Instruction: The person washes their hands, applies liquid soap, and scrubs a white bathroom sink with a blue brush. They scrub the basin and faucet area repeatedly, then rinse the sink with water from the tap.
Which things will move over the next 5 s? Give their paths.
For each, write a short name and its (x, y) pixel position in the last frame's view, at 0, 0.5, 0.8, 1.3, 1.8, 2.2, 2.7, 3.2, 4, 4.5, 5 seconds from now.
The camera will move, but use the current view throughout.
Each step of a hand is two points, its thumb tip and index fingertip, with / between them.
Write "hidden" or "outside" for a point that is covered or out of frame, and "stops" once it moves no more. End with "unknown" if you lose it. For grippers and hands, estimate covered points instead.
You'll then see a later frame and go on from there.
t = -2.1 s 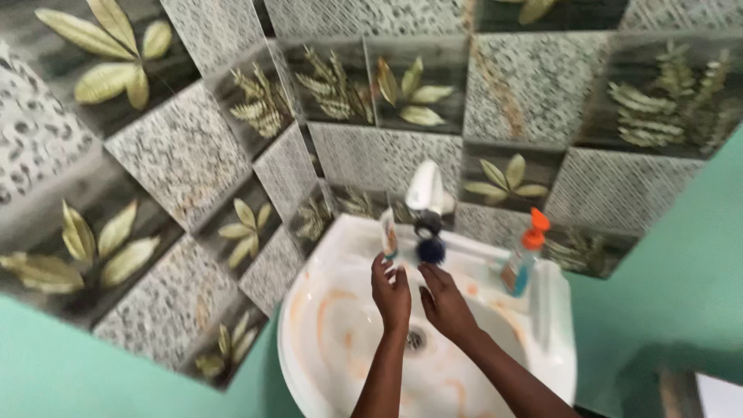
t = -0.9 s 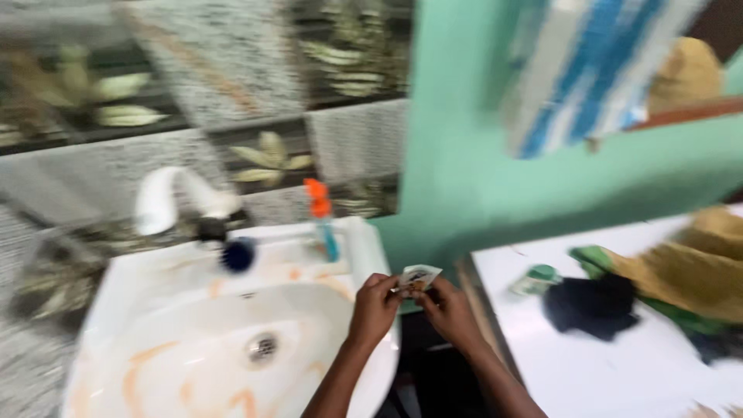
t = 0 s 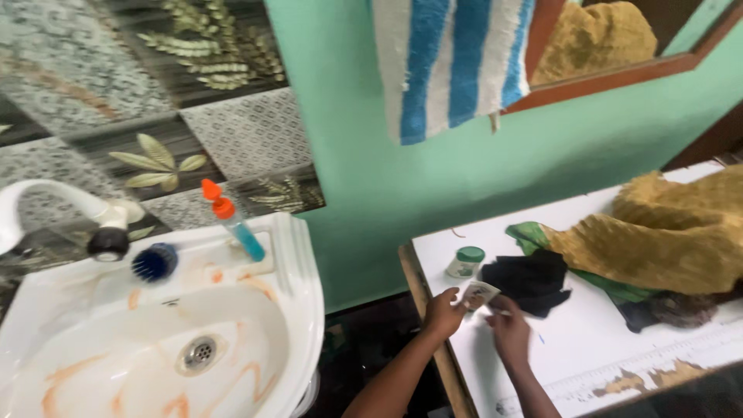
small white tube with teal cap: (477, 296) (462, 303) (462, 303) hidden hidden hidden hidden hidden hidden hidden hidden
black tap knob: (108, 244) (108, 244) (108, 244) (111, 249) (140, 235) (105, 241) (107, 239) (112, 237) (106, 240) (103, 238) (121, 235)
left hand: (466, 302)/(457, 288) (342, 263)/(345, 254) (189, 275)/(192, 264) (113, 267)/(84, 249) (132, 240)/(134, 238) (105, 243)/(99, 241) (106, 248)/(102, 249) (118, 250)/(107, 246) (110, 251)/(105, 248) (120, 245)/(112, 253) (131, 256)/(113, 249)
right hand: (497, 312)/(498, 296) (355, 282)/(351, 268) (171, 296)/(161, 288) (123, 277)/(118, 281) (147, 284)/(136, 288) (147, 284)/(137, 286) (158, 287)/(143, 292) (133, 313)/(126, 314) (146, 280)/(135, 278) (164, 265)/(156, 264) (105, 336)/(99, 337)

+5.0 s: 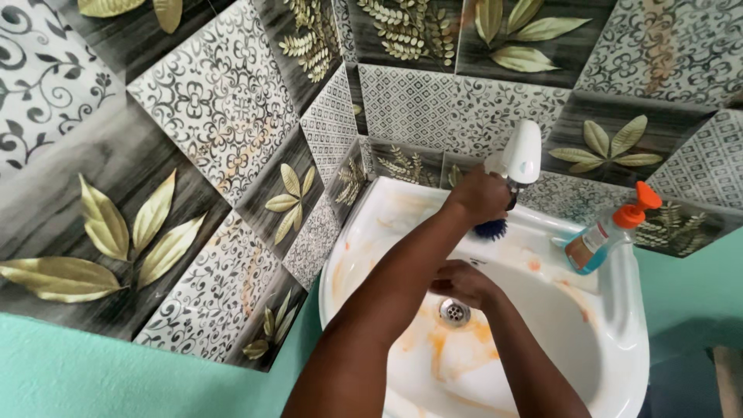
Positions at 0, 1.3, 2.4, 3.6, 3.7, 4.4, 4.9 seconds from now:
left hand: (500, 215)/(489, 201) (512, 207)/(495, 197) (459, 222)/(475, 236) (469, 251)/(479, 250) (479, 245)/(492, 240) (559, 309)/(573, 303) (477, 197)/(471, 205)
right hand: (436, 266)/(427, 264) (454, 315)/(457, 319) (497, 224)/(487, 229) (487, 208)/(487, 208) (485, 221)/(484, 224) (532, 272)/(516, 275) (485, 259)/(485, 255)

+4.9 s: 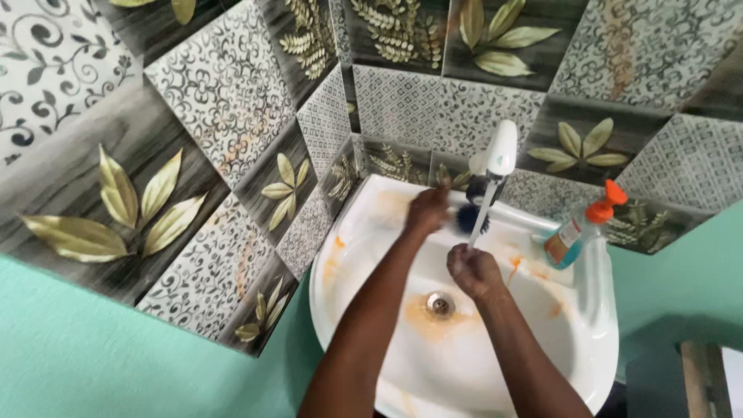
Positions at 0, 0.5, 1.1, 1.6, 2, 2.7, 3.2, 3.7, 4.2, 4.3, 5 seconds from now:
soap bottle with orange pump: (577, 232) (577, 232) (577, 232) (577, 232) (577, 232) (531, 257) (428, 276) (398, 266) (394, 264) (397, 264) (436, 290)
left hand: (454, 192)/(450, 200) (492, 196)/(472, 189) (486, 219)/(463, 206) (507, 300)/(508, 293) (501, 347)/(494, 324) (511, 318)/(482, 268) (447, 325)/(419, 285) (416, 305)/(391, 266) (414, 300)/(390, 269) (416, 301)/(390, 268) (437, 333)/(424, 286)
right hand: (463, 252)/(463, 248) (471, 292)/(476, 291) (571, 258)/(549, 247) (557, 308)/(548, 307) (526, 328)/(516, 314) (525, 263)/(547, 235) (400, 276)/(439, 224) (372, 257)/(405, 218) (372, 255)/(400, 219) (376, 257)/(406, 219) (413, 280)/(455, 250)

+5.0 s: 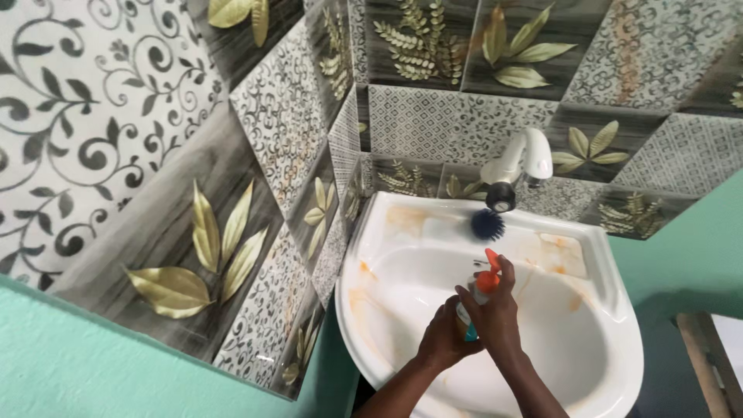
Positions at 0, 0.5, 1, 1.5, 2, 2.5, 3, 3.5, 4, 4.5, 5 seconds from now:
soap bottle with orange pump: (479, 300) (562, 324) (632, 353) outside outside (481, 417) (460, 343) (493, 335) outside outside outside
left hand: (488, 343)/(463, 297) (560, 377)/(536, 326) (621, 412)/(589, 332) outside outside outside/(468, 387) (481, 358)/(439, 319) (512, 372)/(484, 327) outside outside outside
right hand: (460, 292)/(500, 258) (543, 306)/(600, 283) (617, 326)/(700, 312) (656, 397)/outside outside/(568, 367) (445, 397)/(443, 329) (438, 308)/(466, 253) (475, 310)/(512, 258) (569, 407)/(595, 337) (707, 411)/outside outside

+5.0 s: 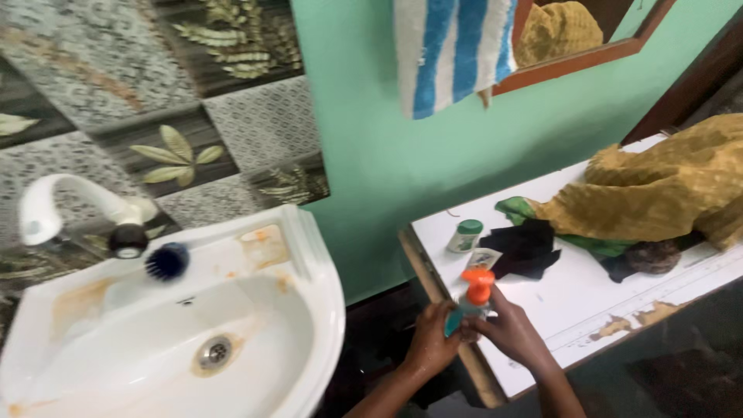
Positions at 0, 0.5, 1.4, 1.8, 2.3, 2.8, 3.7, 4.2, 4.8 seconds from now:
soap bottle with orange pump: (470, 304) (580, 280) hidden hidden (488, 297) stops
blue scrub brush: (167, 262) (167, 262) (167, 262) (167, 262) (197, 237) outside (66, 281) (57, 288) (152, 248)
left hand: (460, 330)/(452, 303) (561, 306)/(557, 277) (337, 276)/(338, 261) (224, 257)/(188, 237) (214, 246)/(206, 226) (5, 311)/outside (123, 299)/(134, 290) (137, 297)/(149, 284) (219, 272)/(232, 273)
right hand: (471, 321)/(477, 284) (558, 290)/(581, 266) (341, 289)/(339, 256) (232, 317)/(226, 297) (219, 349)/(218, 328) (162, 328)/(152, 284) (154, 312)/(147, 283) (150, 308)/(142, 288) (219, 304)/(213, 272)

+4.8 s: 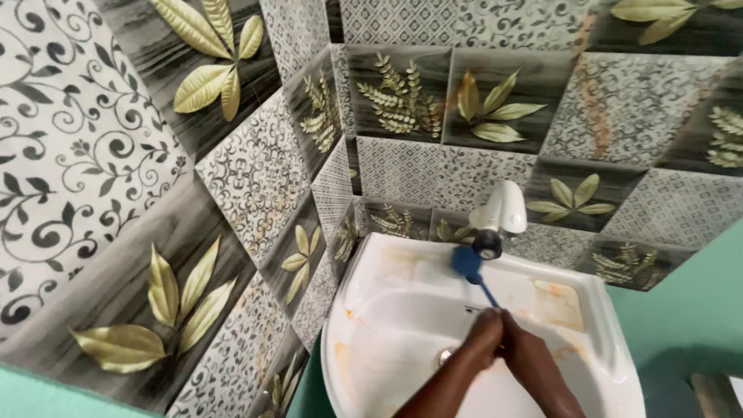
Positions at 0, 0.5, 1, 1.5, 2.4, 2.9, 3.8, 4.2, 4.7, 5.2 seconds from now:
blue scrub brush: (468, 262) (418, 257) (562, 290) (457, 262) (570, 281) (554, 285) (583, 292) (613, 313) (605, 310) (608, 306)
left hand: (496, 310)/(504, 316) (443, 298)/(433, 283) (565, 355)/(566, 357) (476, 308)/(471, 292) (588, 340)/(585, 330) (582, 345)/(576, 336) (601, 358)/(605, 355) (622, 383)/(627, 373) (610, 373)/(615, 368) (614, 368)/(624, 362)
right hand: (497, 342)/(500, 309) (455, 325)/(453, 307) (552, 373)/(562, 358) (480, 332)/(479, 309) (598, 358)/(593, 353) (598, 360)/(589, 348) (621, 372)/(612, 360) (648, 398)/(638, 390) (635, 390)/(627, 386) (628, 387)/(626, 384)

